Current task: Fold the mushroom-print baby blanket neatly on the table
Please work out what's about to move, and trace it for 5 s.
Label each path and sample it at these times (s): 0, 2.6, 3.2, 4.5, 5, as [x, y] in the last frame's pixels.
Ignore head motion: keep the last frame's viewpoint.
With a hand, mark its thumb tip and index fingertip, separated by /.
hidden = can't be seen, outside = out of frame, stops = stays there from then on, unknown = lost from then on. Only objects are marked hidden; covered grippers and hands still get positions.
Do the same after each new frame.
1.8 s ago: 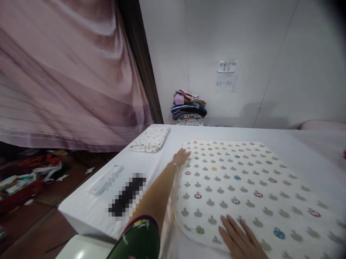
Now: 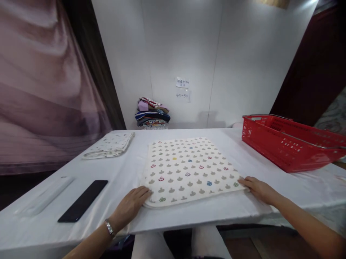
mushroom-print baby blanket: [188, 165] [189, 168] [187, 163] [191, 161] [206, 165]
right hand: [250, 188]/[238, 182] [212, 145]/[213, 148] [209, 145]/[211, 142] unknown

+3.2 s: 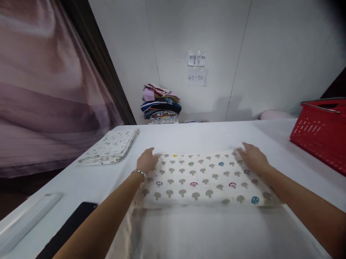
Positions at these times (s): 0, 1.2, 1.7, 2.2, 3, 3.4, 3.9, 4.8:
mushroom-print baby blanket: [204, 178] [211, 178] [248, 209] [247, 200] [243, 215] [231, 212] stops
left hand: [157, 157]/[156, 151] [149, 188]/[145, 189] [185, 249]/[183, 245] [167, 231]/[165, 222] [188, 213]/[188, 211] [179, 200]/[177, 209] stops

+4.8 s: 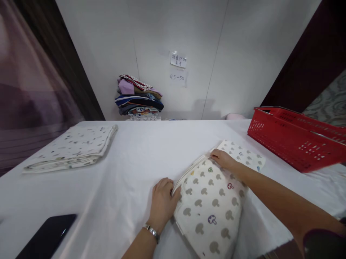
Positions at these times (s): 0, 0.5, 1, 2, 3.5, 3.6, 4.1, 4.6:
left hand: [178, 188]/[175, 195] [178, 188]/[175, 195] [178, 188]/[175, 196] [178, 188]/[175, 195] [178, 189]/[175, 196] [178, 188]/[174, 196] [178, 189]/[176, 187] [179, 189]/[174, 190]
right hand: [212, 157]/[211, 159] [210, 156]/[210, 158] [210, 153]/[208, 155] [211, 157]/[207, 156] [208, 155]/[203, 155] [208, 155]/[202, 153] [206, 160]/[205, 152] [231, 161]/[233, 154]

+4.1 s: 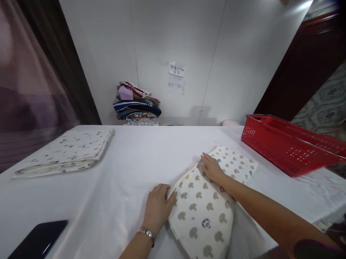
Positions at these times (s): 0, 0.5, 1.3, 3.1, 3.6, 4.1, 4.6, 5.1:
mushroom-print baby blanket: [212, 189] [210, 188] [213, 187] [202, 180] [212, 184] [203, 178] [205, 179] [216, 188]
left hand: [173, 193]/[172, 192] [175, 194]/[170, 194] [180, 197]/[172, 189] [155, 219]/[135, 207] [171, 187]/[161, 173] [164, 182]/[151, 174] [156, 194]/[153, 186] [155, 240]/[150, 238]
right hand: [201, 165]/[201, 156] [226, 166]/[227, 159] [245, 164]/[252, 161] [241, 169]/[243, 170] unknown

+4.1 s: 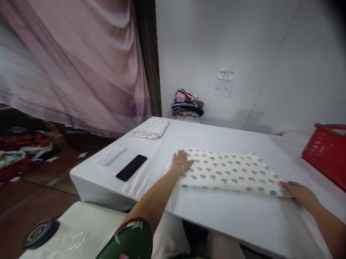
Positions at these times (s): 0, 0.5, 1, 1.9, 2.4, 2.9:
left hand: [194, 159]/[187, 152] [188, 162]/[187, 158] [182, 183]/[180, 182] [180, 183]/[180, 177] stops
right hand: [282, 180]/[285, 183] [254, 184]/[253, 176] [214, 187]/[211, 177] [191, 179]/[188, 174] [178, 161]/[181, 154] [180, 161]/[181, 155]

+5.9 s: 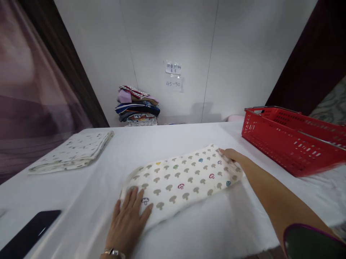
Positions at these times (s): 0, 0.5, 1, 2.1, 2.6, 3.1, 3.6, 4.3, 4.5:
mushroom-print baby blanket: [185, 179] [185, 178] [184, 180] [188, 184] [188, 184] [188, 184] [188, 184] [179, 184] [181, 184]
left hand: [146, 208]/[145, 193] [149, 205]/[143, 190] [150, 204]/[145, 189] [180, 227]/[176, 200] [150, 192]/[143, 180] [151, 176]/[141, 168] stops
right hand: [219, 150]/[223, 155] [235, 166]/[237, 171] [239, 169]/[241, 172] [183, 223]/[178, 197] [177, 208]/[176, 187] [156, 180]/[160, 167] [182, 164]/[185, 155] [203, 152]/[201, 154] [203, 151]/[202, 154]

